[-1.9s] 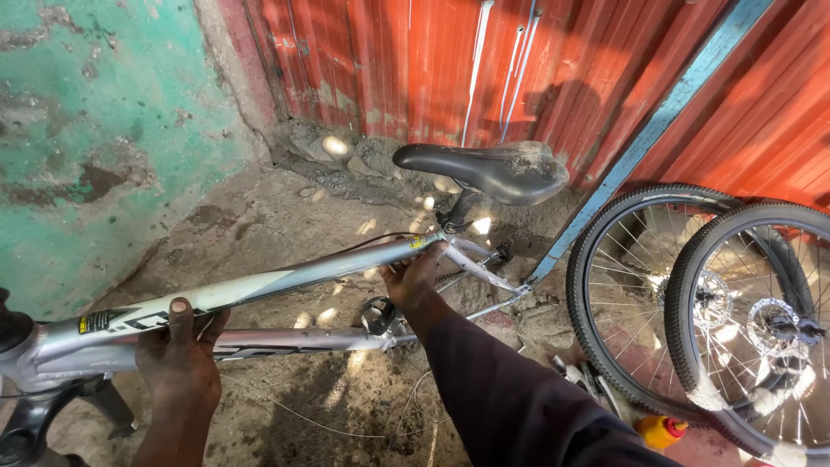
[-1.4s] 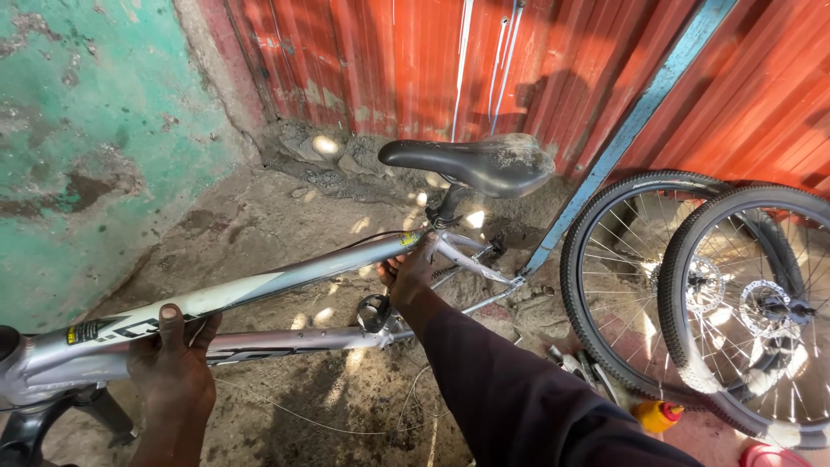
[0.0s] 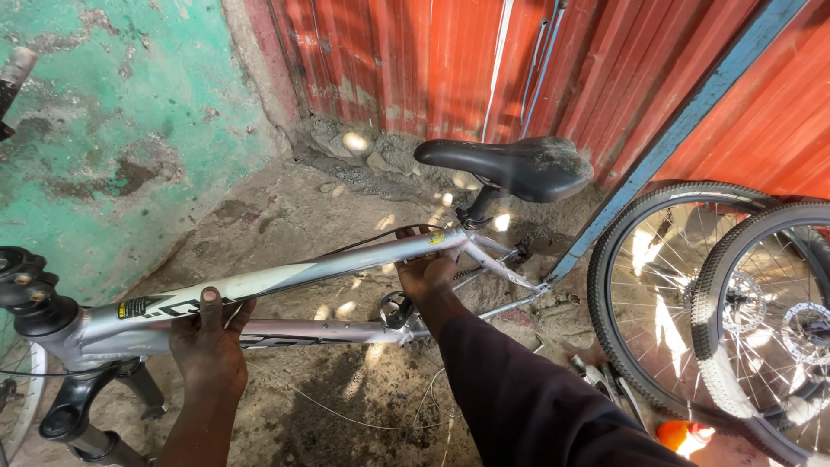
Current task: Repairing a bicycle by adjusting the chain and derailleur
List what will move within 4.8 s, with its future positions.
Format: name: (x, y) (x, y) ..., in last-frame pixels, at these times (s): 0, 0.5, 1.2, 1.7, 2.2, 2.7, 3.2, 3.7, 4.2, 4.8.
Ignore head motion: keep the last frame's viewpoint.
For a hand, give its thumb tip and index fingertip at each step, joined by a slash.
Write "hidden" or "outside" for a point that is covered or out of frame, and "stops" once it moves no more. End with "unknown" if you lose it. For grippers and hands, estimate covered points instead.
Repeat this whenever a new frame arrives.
black brake cable with caliper: (405, 228) (383, 284) (357, 380) (438, 263) (416, 264) (419, 262) (411, 264) (413, 268) (420, 278) (406, 293)
left hand: (207, 296)/(203, 299) (208, 293)/(206, 299) (200, 290)/(201, 302) (196, 293)/(198, 303) (206, 312)/(204, 309) (199, 317)/(201, 322) (198, 316)/(198, 311) (205, 316)/(193, 325) (209, 317)/(209, 308) (236, 308)/(244, 318)
right hand: (454, 243)/(422, 229) (415, 279)/(411, 278) (515, 323)/(455, 323) (482, 260)/(475, 260) (423, 270)/(438, 270) (451, 255)/(451, 254) (438, 257)/(438, 258) (439, 257)/(438, 258) (444, 278)/(442, 276) (461, 227)/(464, 253)

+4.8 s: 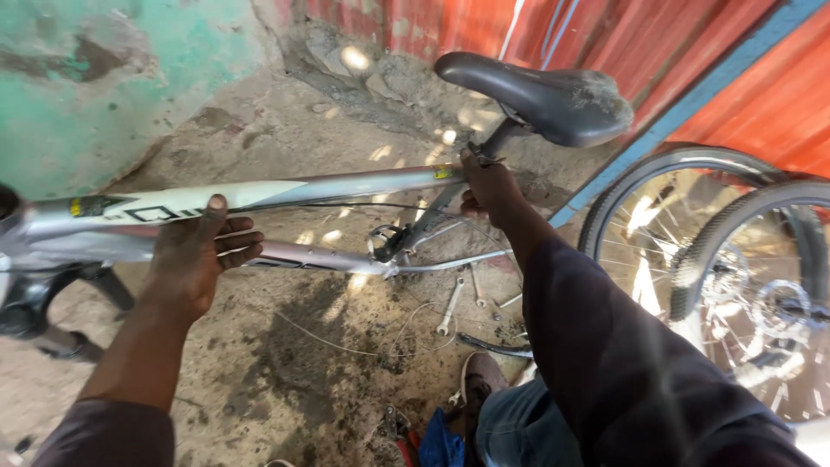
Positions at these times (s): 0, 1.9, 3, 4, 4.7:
silver bicycle frame with black saddle: (340, 185) (327, 168) (326, 121) (371, 109) (371, 109)
thin silver wire cable: (379, 354) (379, 354) hidden (353, 307) (409, 313)
left hand: (220, 205)/(228, 218) (97, 256)/(102, 277) (330, 162)/(280, 93) (406, 323)/(407, 300) (391, 284)/(399, 296)
right hand: (464, 151)/(463, 181) (504, 169)/(499, 186) (480, 185)/(496, 172) (440, 303)/(445, 302) (452, 292)/(451, 298)

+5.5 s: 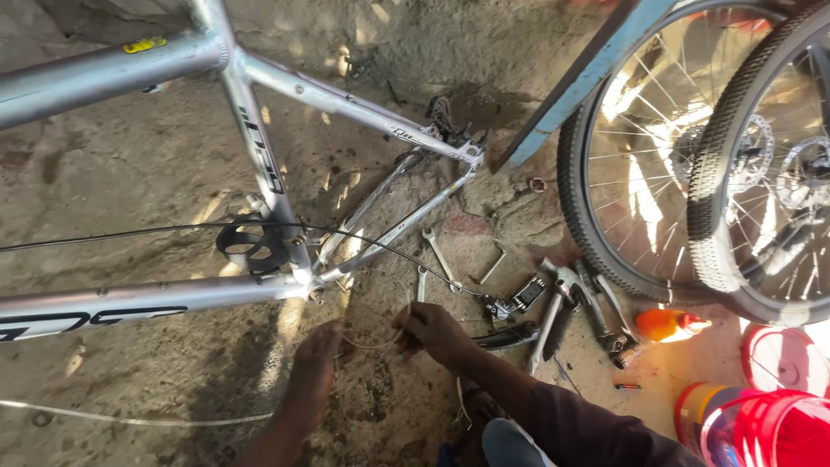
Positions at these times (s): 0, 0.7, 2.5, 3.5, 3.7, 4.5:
thin silver wire cable: (363, 345) (346, 357) (340, 342) stops
left hand: (337, 329)/(351, 323) (308, 406)/(311, 384) (311, 370)/(303, 345) (367, 392)/(373, 348) (378, 366)/(378, 331) (390, 393)/(392, 375)
right hand: (399, 319)/(397, 330) (438, 306)/(439, 310) (432, 406)/(427, 387) (486, 284)/(486, 280) (506, 283)/(506, 282) (580, 273)/(608, 267)

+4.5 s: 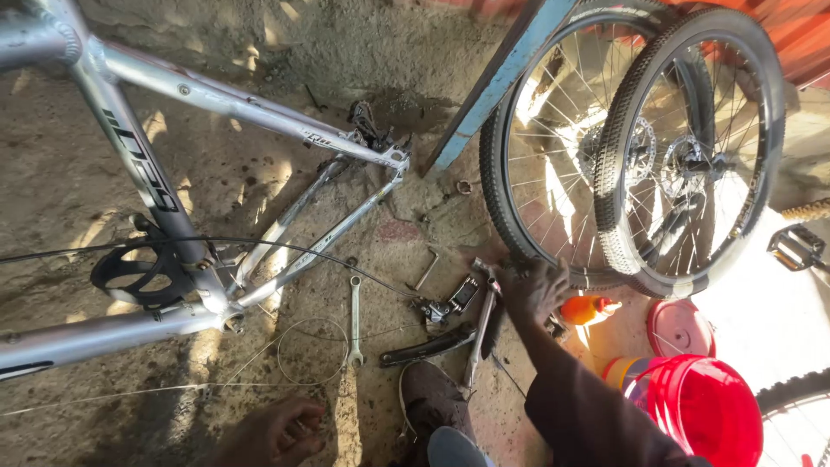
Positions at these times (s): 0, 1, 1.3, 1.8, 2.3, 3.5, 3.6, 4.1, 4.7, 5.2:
silver bicycle frame with black saddle: (19, 39) (19, 39) (19, 39) (19, 39) (19, 39) (19, 39) (19, 39) (19, 39) outside outside
black brake cable with caliper: (227, 239) (119, 269) (36, 276) (308, 267) (112, 229) (192, 189) (178, 176) (82, 143) (167, 105) (201, 119)
left hand: (316, 439)/(319, 417) (210, 406)/(222, 396) (238, 421)/(242, 414) (246, 395)/(256, 378) (278, 302)/(300, 299) (280, 290)/(289, 270) (285, 288)/(294, 276) (15, 249)/(16, 244) unknown
right hand: (504, 272)/(528, 262) (384, 305)/(376, 301) (389, 314)/(378, 308) (371, 318)/(361, 327) (358, 334)/(355, 333) (375, 270)/(381, 255) (370, 251)/(381, 228) (324, 202)/(315, 182) (283, 151)/(288, 174) (325, 163)/(321, 176)

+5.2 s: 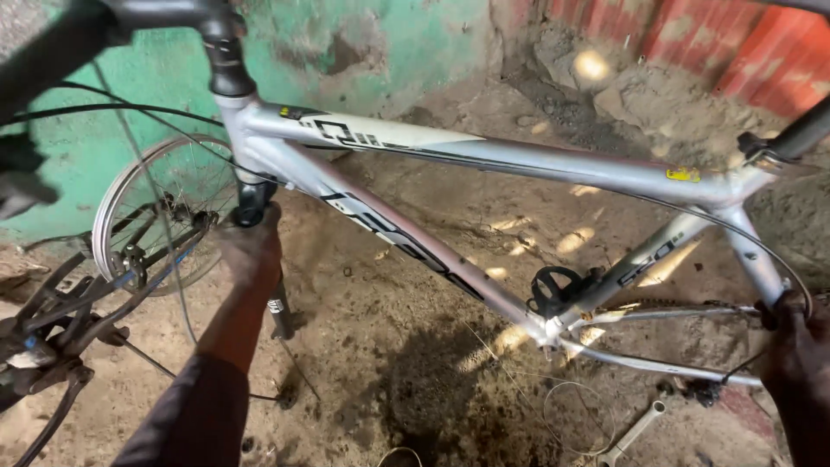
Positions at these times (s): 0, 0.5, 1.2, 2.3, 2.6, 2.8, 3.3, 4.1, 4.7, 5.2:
silver bicycle frame with black saddle: (538, 162) (452, 209) (411, 219) (464, 226) (475, 225) (477, 242) (634, 402) (503, 293) (574, 358) (530, 325)
black brake cable with caliper: (694, 213) (641, 256) (805, 287) (800, 344) (759, 371) (774, 397) outside outside stops
left hand: (273, 212)/(269, 221) (219, 236)/(213, 236) (497, 414)/(508, 405) (748, 377)/(743, 389) (751, 377)/(767, 390) (756, 382)/(753, 412) (727, 412)/(738, 422) stops
right hand: (792, 307)/(772, 312) (733, 346)/(723, 337) (704, 348)/(685, 354) (761, 461)/outside outside outside outside/(764, 463) (778, 421)/(780, 429) (772, 424)/(777, 425) (772, 424)/(778, 423)

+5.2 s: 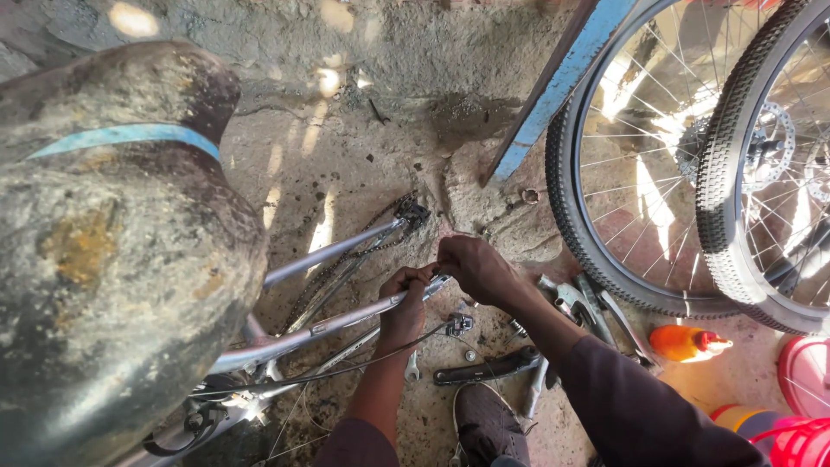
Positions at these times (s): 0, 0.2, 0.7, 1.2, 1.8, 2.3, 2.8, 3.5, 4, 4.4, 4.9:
silver bicycle frame with black saddle: (233, 361) (211, 361) (154, 367) (79, 406) (164, 360) (151, 362) (27, 399) (21, 388) (32, 377) (34, 368) (33, 356)
right hand: (440, 272)/(443, 267) (439, 269)/(448, 263) (439, 269)/(448, 262) (433, 259)/(452, 269) (437, 266)/(446, 262) (440, 265)/(447, 260) (437, 261)/(442, 259) (442, 257)/(434, 254) (430, 252)/(449, 263) (459, 244)/(465, 242) (438, 250)/(449, 259)

